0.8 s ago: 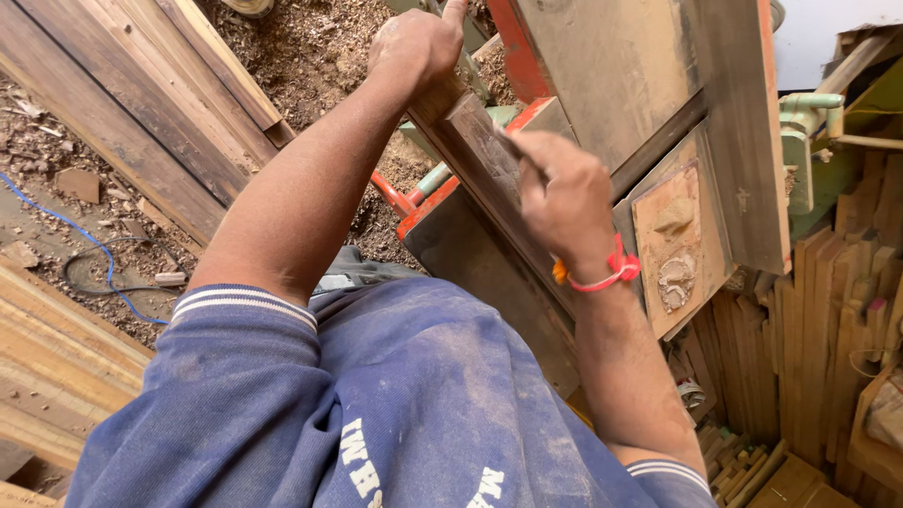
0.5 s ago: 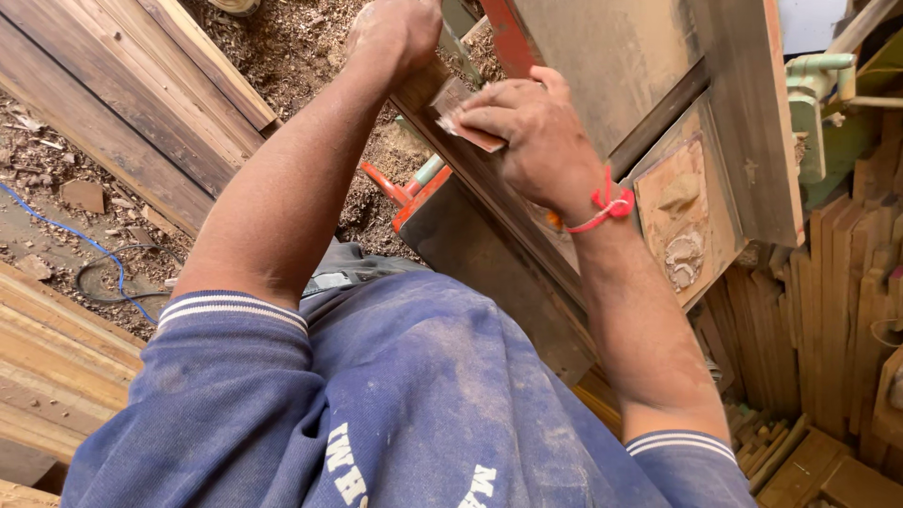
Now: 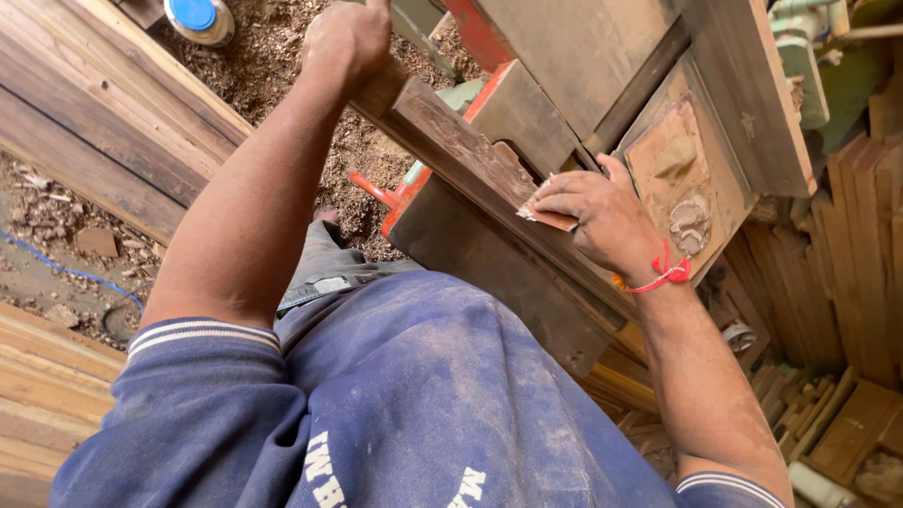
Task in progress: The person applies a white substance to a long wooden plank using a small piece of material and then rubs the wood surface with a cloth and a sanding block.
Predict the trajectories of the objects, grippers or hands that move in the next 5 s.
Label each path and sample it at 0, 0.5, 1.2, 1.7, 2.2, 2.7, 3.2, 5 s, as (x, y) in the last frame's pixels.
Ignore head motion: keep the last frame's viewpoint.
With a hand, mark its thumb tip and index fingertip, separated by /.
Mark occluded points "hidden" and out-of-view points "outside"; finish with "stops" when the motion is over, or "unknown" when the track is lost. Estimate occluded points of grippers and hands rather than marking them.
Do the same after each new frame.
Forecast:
long wooden plank: (543, 223) (550, 214) (534, 206) (591, 239) (577, 250) (636, 294) (643, 288) (635, 259)
small flat putty scraper: (547, 207) (562, 140) (565, 148) (614, 242) (603, 312) (602, 324) (616, 337) (654, 323)
left hand: outside/(372, 44) outside/(359, 31) outside/(345, 10) outside outside (542, 179)/(570, 102) (568, 270)/(629, 213) (578, 249)/(626, 215)
right hand: (546, 218)/(534, 210) (570, 150)/(556, 134) (572, 164)/(553, 153) (618, 267)/(623, 238) (606, 327)/(608, 299) (604, 339)/(606, 313) (616, 347)/(613, 334) (650, 335)/(655, 324)

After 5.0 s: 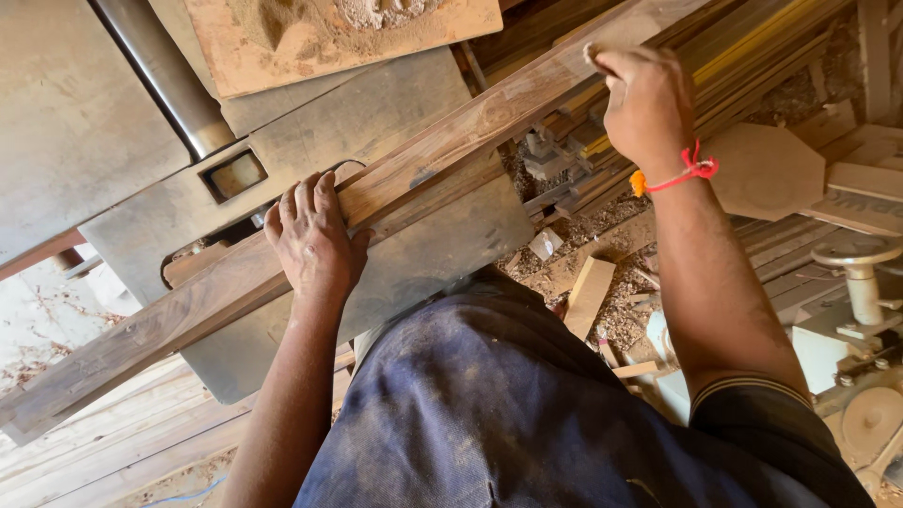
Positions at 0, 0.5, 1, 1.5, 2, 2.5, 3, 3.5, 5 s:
long wooden plank: (381, 183) (441, 223) (386, 213) (381, 203) (391, 200) (390, 203) (388, 200) (398, 201) (415, 173)
small flat putty scraper: (601, 59) (638, 44) (678, 28) (722, 10) (737, 28) (766, 23) outside (757, 5) (439, 108)
left hand: (368, 235)/(327, 172) (416, 234)/(413, 202) (361, 235)/(347, 197) (370, 248)/(328, 188) (374, 246)/(336, 185) (375, 248)/(336, 188) (373, 248)/(335, 187) (379, 247)/(338, 187) (377, 246)/(350, 189)

